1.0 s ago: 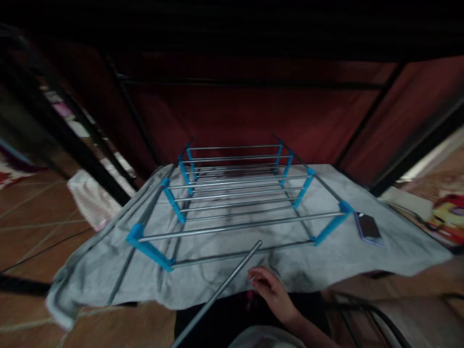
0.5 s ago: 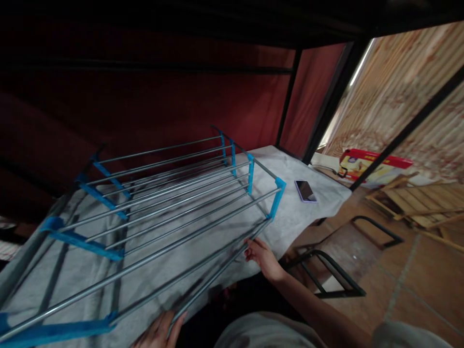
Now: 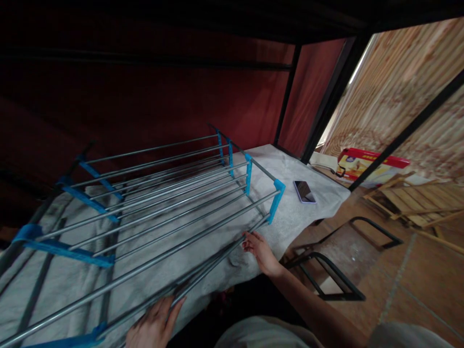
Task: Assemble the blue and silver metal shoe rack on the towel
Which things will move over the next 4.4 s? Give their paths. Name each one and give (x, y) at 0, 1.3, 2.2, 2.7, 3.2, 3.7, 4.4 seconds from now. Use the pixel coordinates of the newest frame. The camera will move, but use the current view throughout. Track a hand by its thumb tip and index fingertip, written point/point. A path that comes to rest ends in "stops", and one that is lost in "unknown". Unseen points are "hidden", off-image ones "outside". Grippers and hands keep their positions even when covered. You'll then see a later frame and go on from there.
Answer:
silver metal rod: (185, 292) (201, 270) (192, 273) (195, 268) (194, 268) (192, 270) (209, 263)
left hand: (156, 321)/(176, 300) (185, 284)/(181, 286) (215, 258)/(221, 251) (219, 253)/(227, 242) (222, 248)/(228, 240) (224, 247)/(229, 243) (215, 265)/(217, 256)
right hand: (246, 233)/(246, 238) (233, 258)/(231, 256) (287, 212)/(282, 211) (278, 204)/(270, 210) (277, 204)/(271, 210) (277, 204)/(271, 211) (255, 243)/(253, 240)

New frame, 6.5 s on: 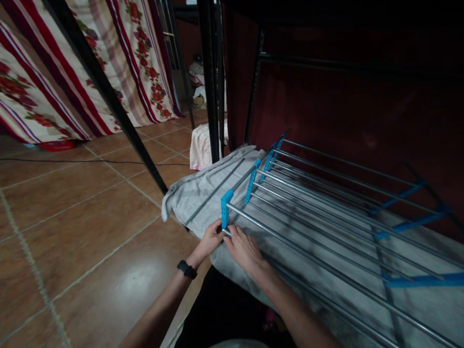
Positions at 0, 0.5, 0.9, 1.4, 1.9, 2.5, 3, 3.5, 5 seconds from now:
silver metal rod: (279, 270) (277, 265) (278, 265) (279, 265) (282, 265) (283, 265) (283, 265) (285, 267) (299, 277)
right hand: (227, 237)/(227, 231) (229, 233)/(226, 231) (228, 233)/(225, 230) (229, 231)/(226, 228) (229, 231)/(226, 228) (230, 230)/(226, 229) (229, 230)/(229, 225) (230, 231)/(230, 233) (241, 247)/(239, 244)

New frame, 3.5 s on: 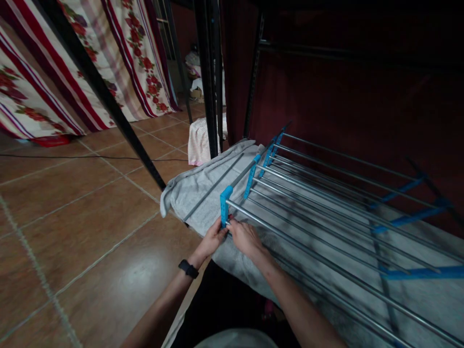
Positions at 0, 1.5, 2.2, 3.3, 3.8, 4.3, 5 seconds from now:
silver metal rod: (284, 261) (298, 270) (297, 272) hidden (285, 263) (288, 265) (297, 269)
left hand: (230, 228)/(233, 218) (226, 233)/(228, 224) (225, 233)/(227, 223) (227, 229)/(224, 225) unknown
right hand: (230, 226)/(229, 228) (240, 242)/(239, 239) (240, 242)/(237, 240) unknown

